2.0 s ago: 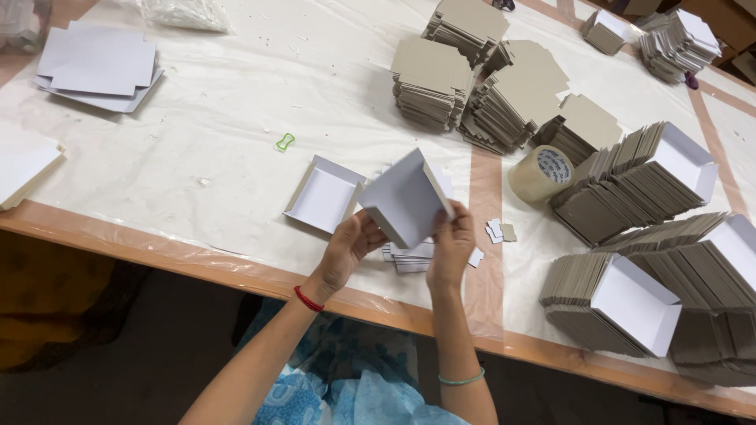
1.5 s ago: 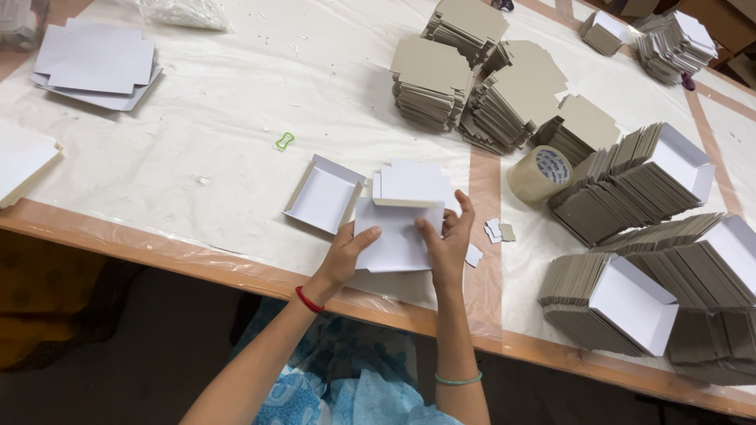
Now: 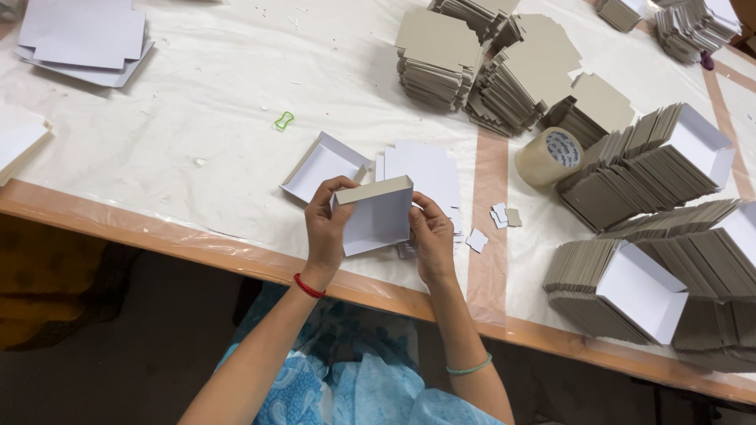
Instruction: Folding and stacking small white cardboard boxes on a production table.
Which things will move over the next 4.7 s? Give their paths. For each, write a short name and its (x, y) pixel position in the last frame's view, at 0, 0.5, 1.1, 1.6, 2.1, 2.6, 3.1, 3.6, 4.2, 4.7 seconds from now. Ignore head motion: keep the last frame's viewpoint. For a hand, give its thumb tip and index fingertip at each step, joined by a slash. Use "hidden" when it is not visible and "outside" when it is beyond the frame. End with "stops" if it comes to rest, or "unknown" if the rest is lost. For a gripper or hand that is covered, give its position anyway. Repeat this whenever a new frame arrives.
white cardboard box blank folded into a tray: (374, 216) (377, 221) (382, 214) (322, 167) (292, 150) stops
white cardboard box blank folded into a tray: (423, 172) (423, 172) (423, 172) (423, 172) (423, 172) (428, 171) (396, 207) (389, 213) (398, 209) (387, 202)
left hand: (355, 197)/(357, 187) (359, 203)/(370, 188) (365, 196)/(375, 188) (327, 182)/(260, 163) (346, 198)/(359, 164) (398, 224)/(379, 178) (382, 218)/(389, 209) (375, 216)/(379, 207) (362, 203)/(387, 205) (334, 189)/(371, 190)
right hand: (410, 209)/(407, 196) (397, 214)/(398, 200) (399, 212)/(402, 201) (454, 198)/(460, 184) (419, 206)/(464, 195) (448, 196)/(469, 189) (427, 204)/(437, 182) (411, 207)/(419, 192) (414, 204)/(423, 199) (406, 207)/(424, 190)

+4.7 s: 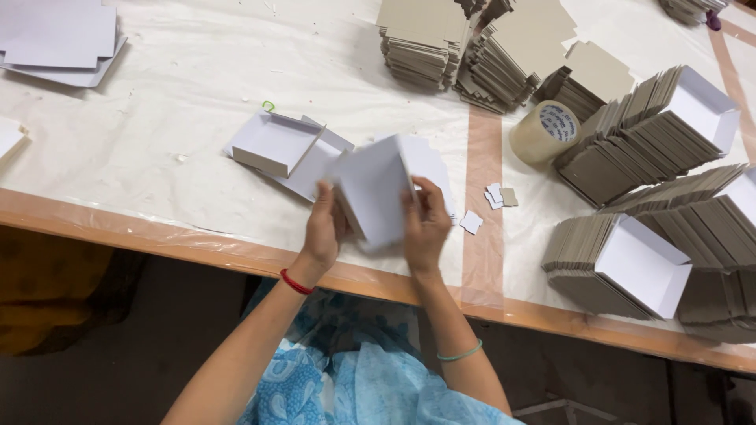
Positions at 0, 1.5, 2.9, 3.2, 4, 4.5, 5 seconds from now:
white cardboard box blank folded into a tray: (376, 192) (367, 207) (370, 200) (294, 81) (266, 103) stops
white cardboard box blank folded into a tray: (425, 163) (425, 163) (425, 163) (425, 163) (421, 173) (431, 179) (411, 179)
left hand: (321, 183)/(360, 181) (343, 197)/(343, 175) (343, 184)/(357, 174) (274, 108)/(232, 78) (399, 187)/(371, 141) (401, 188)/(405, 172) (385, 195)/(364, 153)
right hand: (396, 197)/(413, 178) (399, 202)/(403, 178) (395, 203)/(393, 189) (458, 195)/(449, 173) (422, 209)/(445, 188) (447, 195)/(468, 183) (427, 204)/(449, 174)

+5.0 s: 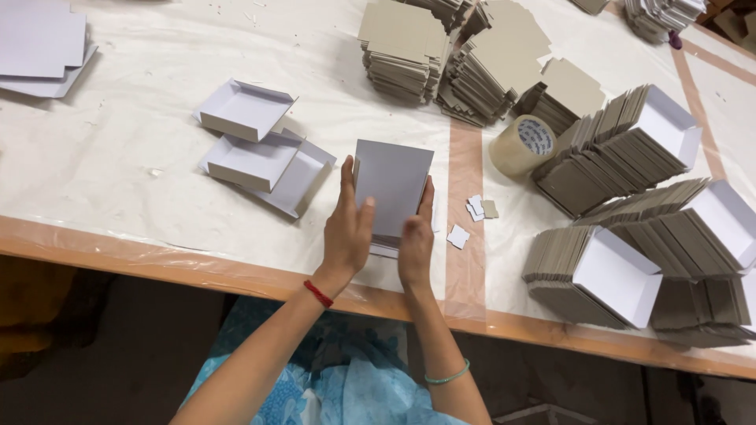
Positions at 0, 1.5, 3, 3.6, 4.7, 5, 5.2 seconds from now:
white cardboard box blank folded into a tray: (390, 191) (354, 242) (360, 250) (340, 278) (265, 133) stops
white cardboard box blank with notched corners: hidden (393, 193) (393, 193) (393, 193) (396, 193) (409, 204) (412, 236)
left hand: (368, 202)/(346, 160) (332, 213)/(349, 205) (328, 238)/(332, 211) (304, 251)/(317, 244) (382, 224)/(359, 184) (363, 224)/(363, 186) (367, 245)/(379, 212)
right hand: (410, 211)/(432, 180) (363, 229)/(396, 193) (394, 243)/(403, 221) (371, 276)/(382, 255) (416, 216)/(429, 207) (436, 232)/(464, 213) (440, 242)/(445, 222)

